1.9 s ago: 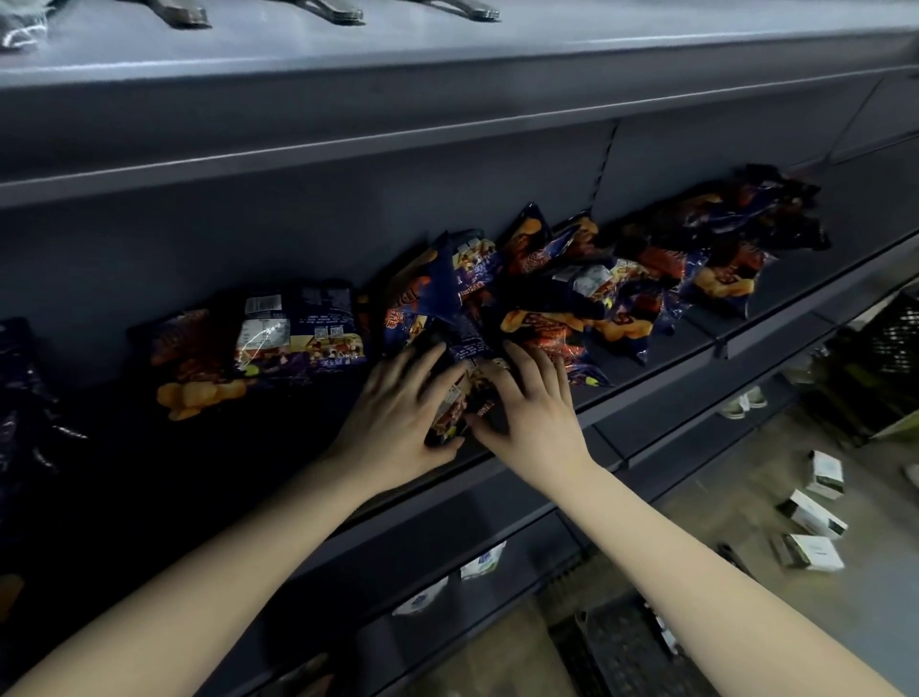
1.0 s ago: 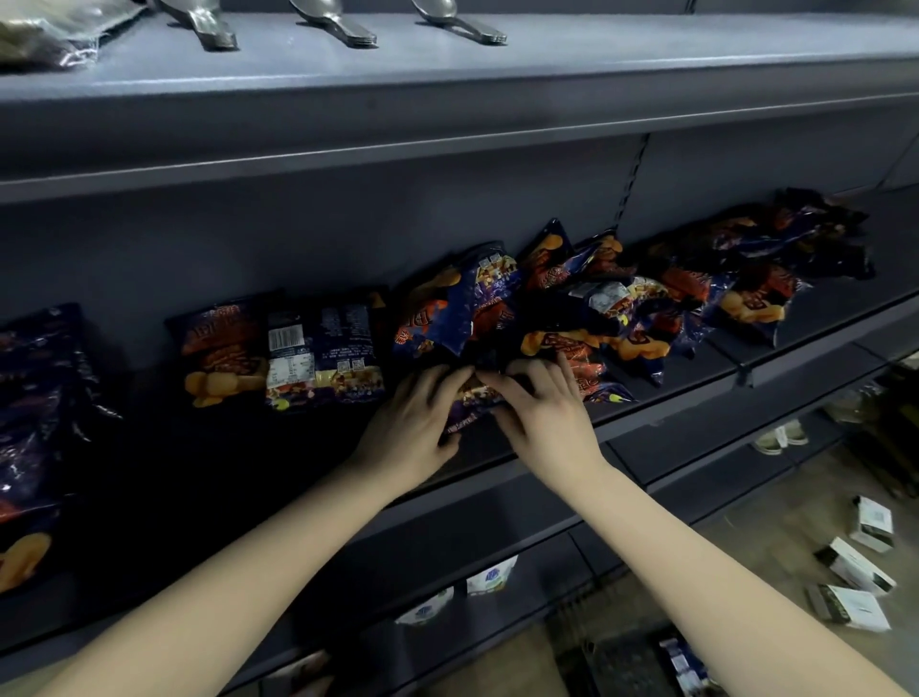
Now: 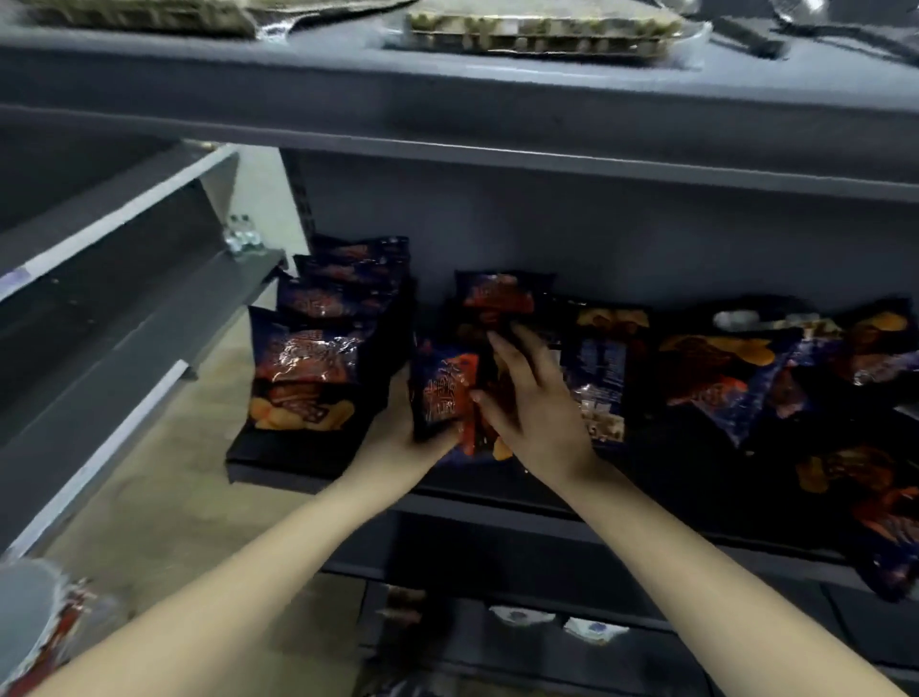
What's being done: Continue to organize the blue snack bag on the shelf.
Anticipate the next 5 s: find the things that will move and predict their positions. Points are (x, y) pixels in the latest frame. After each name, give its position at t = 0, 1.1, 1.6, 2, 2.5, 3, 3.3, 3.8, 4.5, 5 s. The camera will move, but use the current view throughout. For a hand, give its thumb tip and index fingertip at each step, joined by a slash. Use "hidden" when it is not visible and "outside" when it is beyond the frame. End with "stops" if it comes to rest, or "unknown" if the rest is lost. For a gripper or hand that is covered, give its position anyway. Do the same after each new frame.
blue snack bag: (459, 402) (499, 394) (494, 411) (494, 411) (494, 411) (494, 411) (494, 411) (494, 411) (494, 411) (489, 406)
blue snack bag: (503, 305) (503, 305) (447, 299) (449, 293) (447, 295) (426, 293) (414, 281) (398, 280) (384, 273) (384, 273)
left hand: (463, 429)/(427, 357) (495, 407)/(466, 339) (454, 356)/(425, 302) (455, 320)/(421, 274) (464, 334)/(427, 288) (430, 327)/(395, 272) (422, 317)/(380, 265) (427, 312)/(368, 270) (469, 354)/(455, 294) (480, 427)/(469, 360)
right hand: (471, 388)/(490, 331) (522, 384)/(533, 353) (479, 329)/(496, 302) (472, 319)/(493, 270) (462, 333)/(489, 277) (441, 342)/(454, 279) (429, 338)/(441, 272) (418, 336)/(427, 273) (482, 354)/(494, 291) (483, 419)/(496, 364)

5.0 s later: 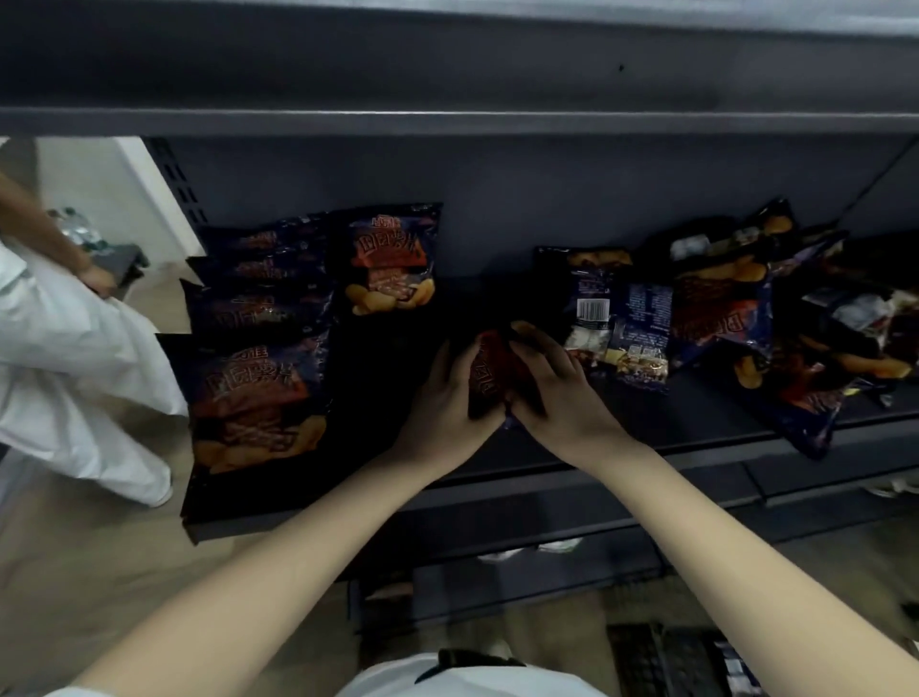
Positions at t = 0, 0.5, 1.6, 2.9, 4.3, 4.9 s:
blue snack bag: (500, 374) (497, 377) (442, 382) (398, 299) (408, 290) (408, 290)
blue snack bag: (620, 328) (620, 328) (620, 328) (620, 328) (607, 343) (591, 340)
left hand: (505, 399)/(480, 331) (501, 406)/(471, 342) (410, 363)/(419, 303) (441, 445)/(435, 397) (555, 374)/(553, 330) (589, 369)/(557, 327)
right hand: (505, 389)/(508, 332) (499, 396)/(513, 350) (467, 374)/(470, 311) (418, 311)/(437, 280) (616, 345)/(652, 311) (623, 364)/(645, 324)

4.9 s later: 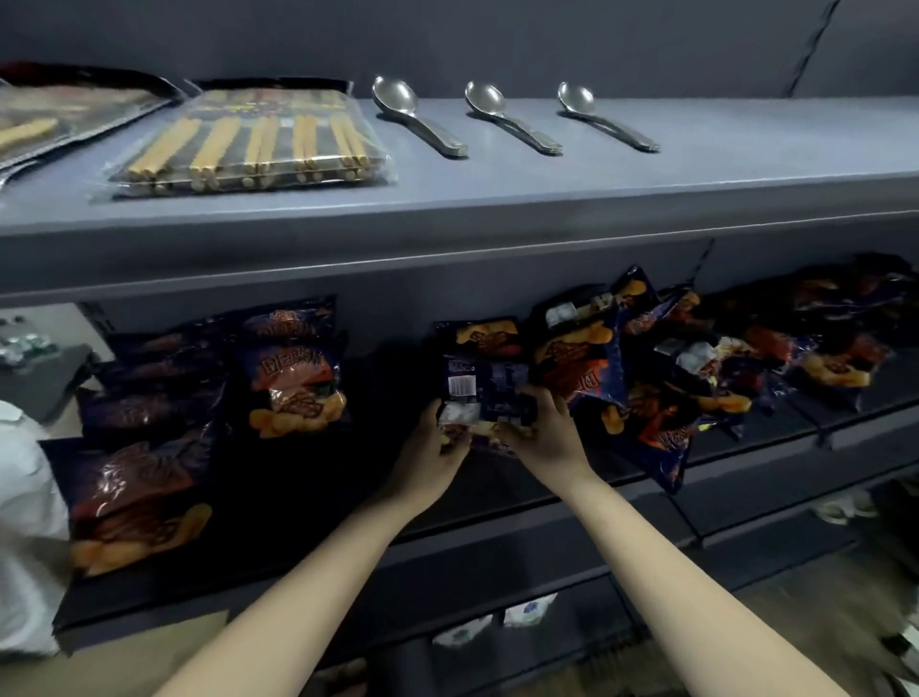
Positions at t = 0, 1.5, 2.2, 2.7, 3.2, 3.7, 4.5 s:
blue snack bag: (485, 402) (318, 480) (303, 493) (284, 509) (278, 592) (298, 497) (303, 444)
left hand: (468, 431)/(442, 395) (302, 396)/(315, 377) (253, 451)/(277, 439) (240, 509)/(256, 461) (271, 560)/(288, 497) (251, 516)/(208, 391) (278, 518)/(227, 442)
right hand: (499, 423)/(518, 385) (345, 494)/(331, 440) (332, 476)/(324, 458) (398, 435)/(318, 415) (292, 581)/(251, 460) (325, 473)/(324, 425) (337, 460)/(354, 371)

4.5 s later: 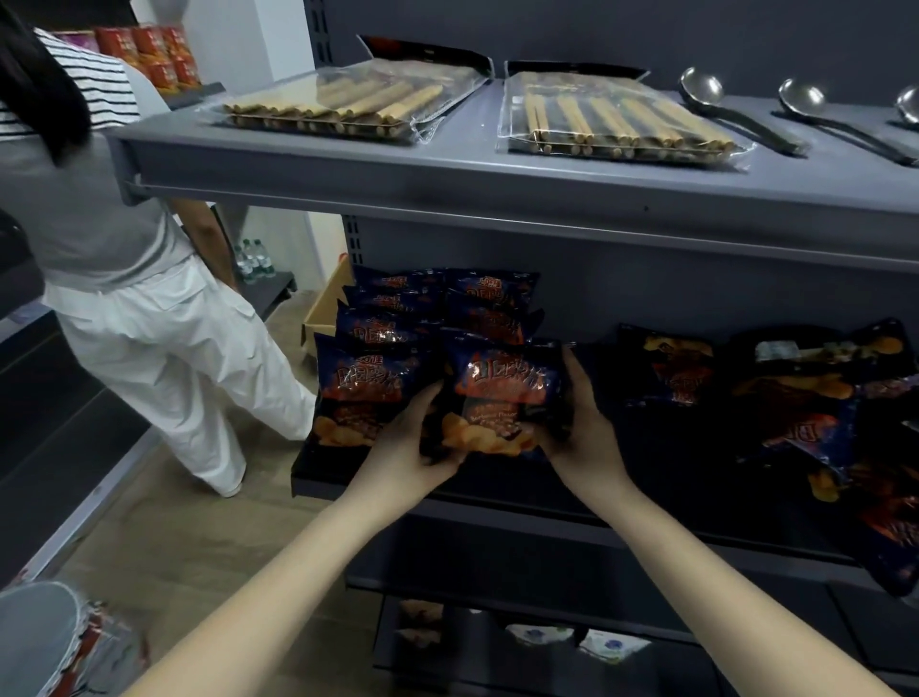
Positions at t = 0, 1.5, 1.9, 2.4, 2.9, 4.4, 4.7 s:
blue snack bag: (498, 398) (482, 367) stops
blue snack bag: (794, 420) (794, 420) (794, 420) (794, 420) (792, 410) (554, 469) (563, 455)
left hand: (466, 453)/(441, 376) (466, 501)/(485, 458) (549, 515)/(565, 475) (667, 464)/(676, 424) (762, 477)/(767, 421) (553, 498)/(570, 385) (570, 490)/(563, 390)
right hand: (524, 421)/(566, 346) (524, 459)/(541, 407) (634, 489)/(662, 439) (751, 463)/(777, 416) (781, 457)/(788, 403) (571, 447)/(555, 441) (575, 440)/(564, 425)

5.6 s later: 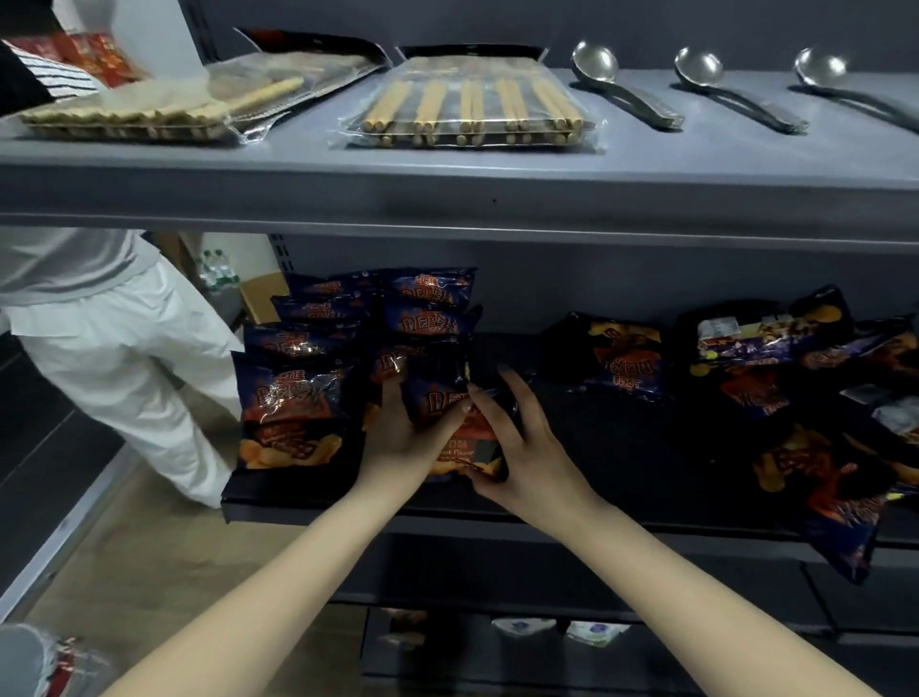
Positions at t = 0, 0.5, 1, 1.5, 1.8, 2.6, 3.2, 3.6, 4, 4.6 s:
blue snack bag: (452, 428) (397, 430) stops
left hand: (470, 400)/(429, 365) (400, 438)/(368, 364) (396, 479)/(374, 396) (394, 497)/(374, 402) (394, 489)/(370, 409) (395, 485)/(375, 410) (398, 485)/(375, 406) (439, 469)/(424, 383) (529, 462)/(520, 382) (665, 469)/(661, 397)
right hand: (466, 469)/(470, 386) (407, 475)/(410, 391) (408, 473)/(419, 386) (407, 472)/(430, 387) (407, 474)/(440, 390) (407, 474)/(437, 391) (403, 478)/(434, 391) (441, 470)/(471, 392) (527, 468)/(565, 398) (678, 458)/(723, 397)

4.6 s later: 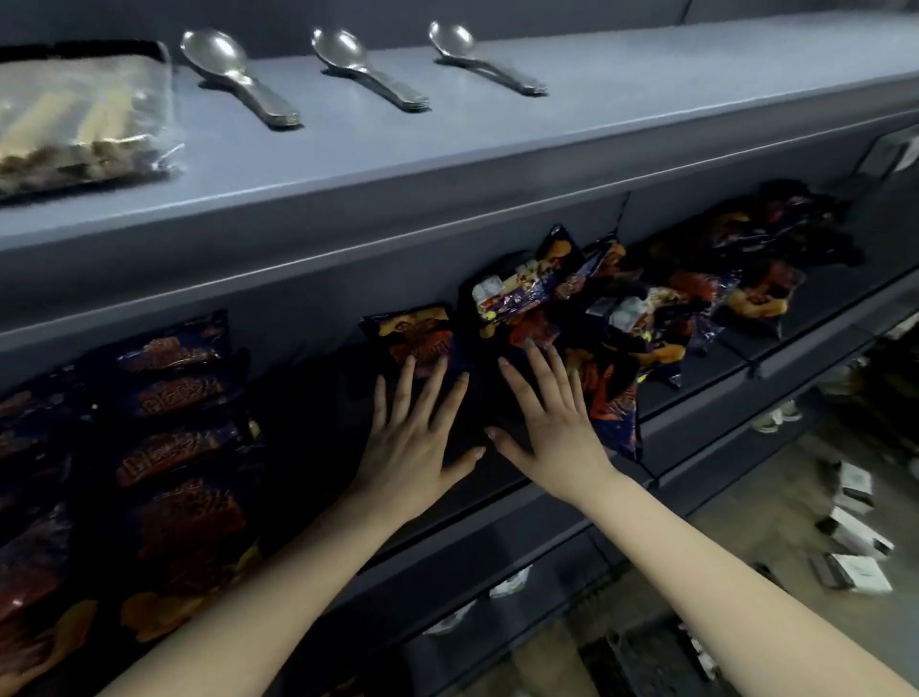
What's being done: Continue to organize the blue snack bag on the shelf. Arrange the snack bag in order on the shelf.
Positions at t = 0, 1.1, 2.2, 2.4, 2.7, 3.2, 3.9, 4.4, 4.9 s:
blue snack bag: (603, 400) (597, 405) (466, 459) (441, 457) (395, 447) (357, 427) (296, 364) stops
left hand: (479, 444)/(457, 376) (611, 447)/(590, 382) (471, 516)/(462, 398) (444, 507)/(425, 404) (409, 492)/(373, 397) (376, 496)/(340, 421) (400, 513)/(379, 464) stops
right hand: (487, 427)/(502, 356) (605, 447)/(620, 385) (503, 429)/(471, 405) (471, 432)/(440, 406) (413, 492)/(387, 400) (376, 464)/(343, 381) (316, 390)/(292, 318) (309, 392)/(287, 317) (303, 390)/(305, 312)

